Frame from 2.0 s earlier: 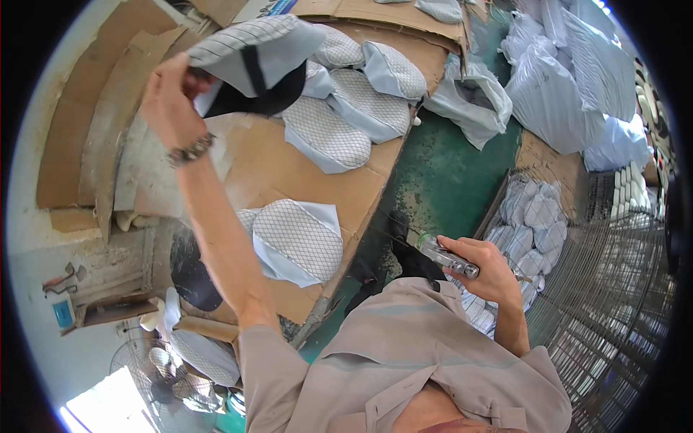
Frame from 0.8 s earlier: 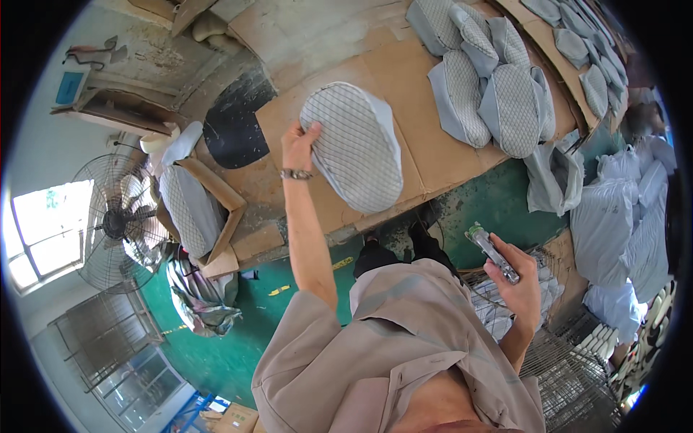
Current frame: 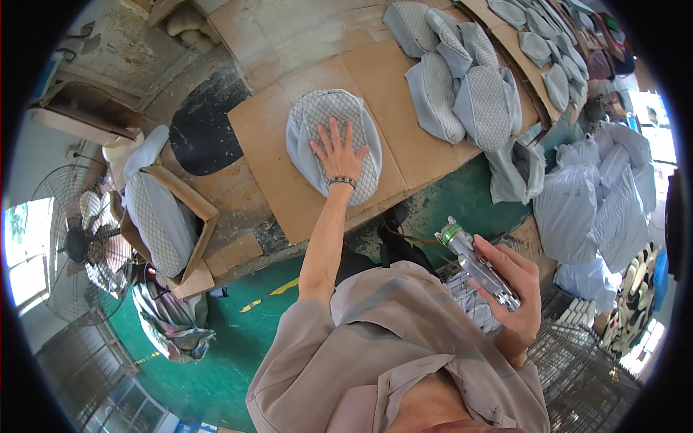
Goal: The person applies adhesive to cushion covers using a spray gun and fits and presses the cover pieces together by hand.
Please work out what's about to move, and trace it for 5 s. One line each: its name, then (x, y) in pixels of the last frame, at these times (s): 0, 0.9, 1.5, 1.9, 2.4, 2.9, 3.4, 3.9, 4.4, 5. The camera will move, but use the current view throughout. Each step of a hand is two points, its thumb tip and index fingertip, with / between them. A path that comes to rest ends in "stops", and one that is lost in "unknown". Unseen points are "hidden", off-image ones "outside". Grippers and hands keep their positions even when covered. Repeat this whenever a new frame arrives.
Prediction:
silver spray gun with green collar: (476, 265) (469, 334) (511, 329) (514, 327) (508, 340) (511, 337) (508, 347) (511, 335) (494, 340) (508, 340)
grey quilted cushion cover: (336, 143) (346, 145) (346, 145) (346, 145) (346, 145) (346, 145) (346, 145) (349, 144) (353, 158) (353, 159)
left hand: (368, 150)/(352, 125) (360, 203)/(347, 178) (344, 237)/(341, 232) (331, 264)/(329, 262) (328, 272)/(328, 272) (326, 270)/(325, 270) (329, 258)/(328, 257) (334, 189)/(331, 195) (340, 209)/(338, 215) (340, 209)/(338, 214)
right hand: (478, 283)/(482, 237) (463, 349)/(489, 299) (499, 350)/(520, 304) (507, 348)/(520, 305) (512, 356)/(521, 311) (513, 362)/(517, 318) (513, 368)/(518, 324) (511, 359)/(522, 309) (490, 360)/(503, 317) (506, 371)/(517, 317)

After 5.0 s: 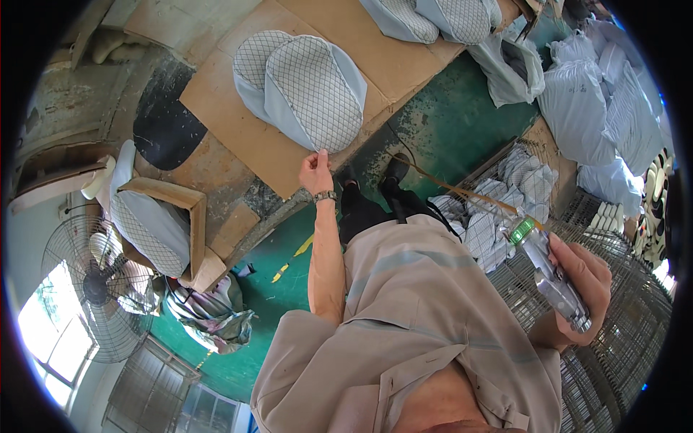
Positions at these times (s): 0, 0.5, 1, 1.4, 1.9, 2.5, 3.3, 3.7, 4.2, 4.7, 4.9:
silver spray gun with green collar: (548, 273) (552, 264) (557, 275) (564, 239) (574, 205) (580, 202) (576, 186) (578, 188) (561, 180) (532, 208) (530, 209)
grey quilted cushion cover: (315, 93) (314, 95) (316, 92) (316, 94) (304, 82) (301, 83) (363, 5) (434, 9) stops
left hand: (322, 150)/(322, 156) (321, 151)/(320, 157) (321, 150)/(320, 156) (315, 154)/(312, 160) (282, 134)/(280, 139) (284, 137)/(283, 142) outside (416, 38)/(411, 37) (334, 126)/(313, 95) (335, 130)/(314, 98) unknown
right hand: (551, 321)/(555, 237) (546, 301)/(564, 226) (549, 308)/(568, 243) (576, 270)/(567, 208) (585, 228)/(569, 176) (594, 229)/(576, 173) (581, 218)/(579, 162) (573, 207)/(580, 164) (567, 207)/(559, 146) (538, 236)/(535, 154) (530, 270)/(539, 154)

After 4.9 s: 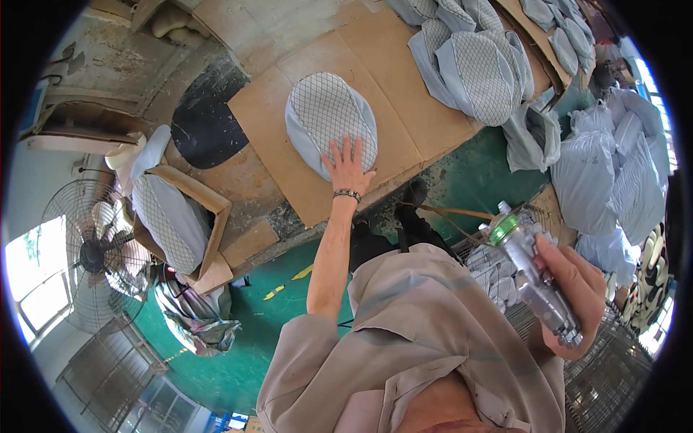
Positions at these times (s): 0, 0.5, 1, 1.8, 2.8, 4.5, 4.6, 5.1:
silver spray gun with green collar: (532, 276) (440, 336) (478, 349) (513, 333) (520, 338) (535, 316) (535, 316) (518, 334)
right hand: (526, 315)/(545, 240) (434, 383)/(482, 284) (471, 372)/(507, 305) (508, 362)/(526, 304) (523, 368)/(529, 312) (523, 339)/(549, 287) (526, 336)/(551, 285) (506, 358)/(531, 307)

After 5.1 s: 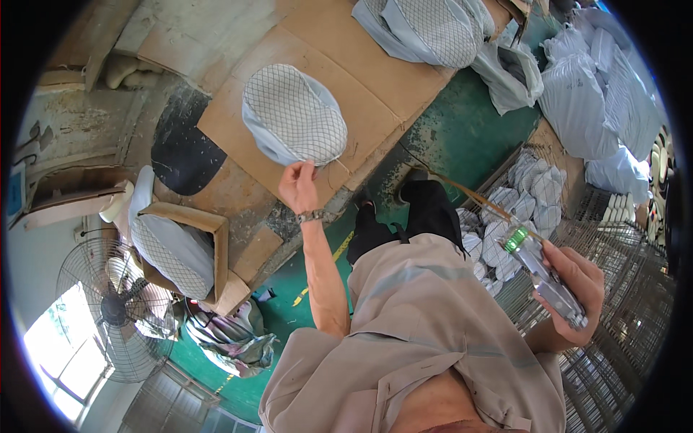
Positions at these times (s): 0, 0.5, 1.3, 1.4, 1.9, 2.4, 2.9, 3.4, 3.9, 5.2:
silver spray gun with green collar: (542, 276) (548, 203) (557, 176) (558, 175) (552, 156) (528, 149) (514, 160) (511, 161) (494, 161) (416, 284)
grey quilted cushion cover: (295, 115) (267, 61) outside outside outside outside outside stops
grey quilted cushion cover: hidden (303, 129) (303, 129) (303, 129) (303, 129) (286, 128) (299, 100) (301, 117) stops
left hand: (308, 160)/(309, 163) (228, 95)/(234, 92) unknown
right hand: (536, 307)/(550, 240) (548, 224)/(547, 172) (556, 198)/(561, 152) (556, 196)/(561, 151) (550, 173)/(555, 137) (531, 167)/(527, 129) (516, 180)/(508, 137) (515, 182)/(504, 136) (513, 182)/(487, 131) (418, 345)/(434, 220)

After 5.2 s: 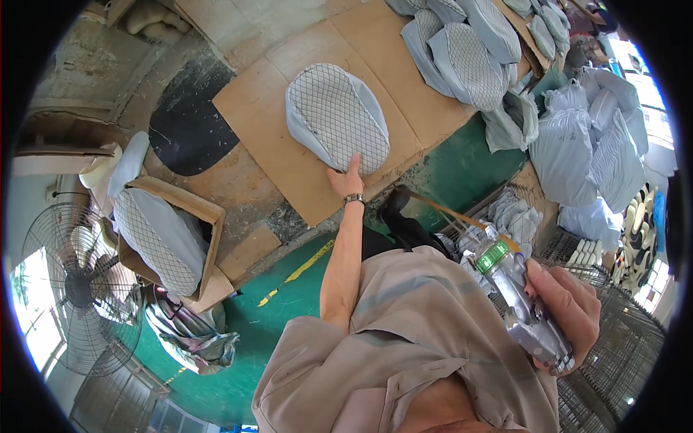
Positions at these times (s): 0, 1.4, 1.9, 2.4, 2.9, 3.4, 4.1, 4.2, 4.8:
silver spray gun with green collar: (520, 303) (556, 298) (551, 306) (551, 314) (563, 294) (550, 308) (544, 268) (543, 259) (552, 221)
grey quilted cushion cover: (337, 118) (355, 123) (355, 123) (355, 123) (355, 123) (355, 123) (339, 119) (333, 123) (342, 85)
left hand: (356, 156)/(332, 162) (338, 250)/(340, 256) (339, 240)/(340, 246) (340, 238)/(342, 243) (327, 167)/(327, 172) (314, 163)/(312, 165) (324, 158)/(317, 163) (316, 162)/(311, 166) (304, 68)/(302, 77)
right hand: (520, 346)/(535, 260) (559, 322)/(558, 274) (548, 320)/(560, 281) (559, 344)/(551, 292) (563, 310)/(570, 268) (550, 327)/(561, 277) (544, 284)/(549, 242) (541, 276)/(545, 235) (560, 238)/(555, 196)

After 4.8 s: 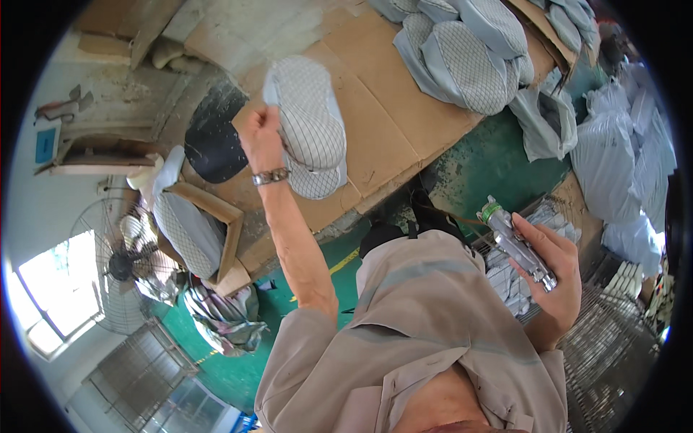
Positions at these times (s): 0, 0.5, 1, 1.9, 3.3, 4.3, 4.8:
silver spray gun with green collar: (516, 246) (536, 242) (537, 226) (511, 225) (428, 274) (391, 360) (447, 345)
grey quilted cushion cover: (305, 113) outside (447, 25) stops
grey quilted cushion cover: (317, 182) (317, 182) (317, 182) (343, 128) (350, 126) stops
left hand: (272, 103)/(275, 109) outside (356, 90)/(338, 82) (311, 117)/(305, 120) (385, 167)/(386, 140) (397, 187)/(392, 157) (363, 243)/(363, 238)
right hand: (530, 268)/(520, 215) (539, 266)/(544, 220) (536, 250)/(539, 204) (518, 249)/(512, 200) (436, 321)/(446, 223) (383, 379)/(416, 327) (431, 373)/(474, 311)

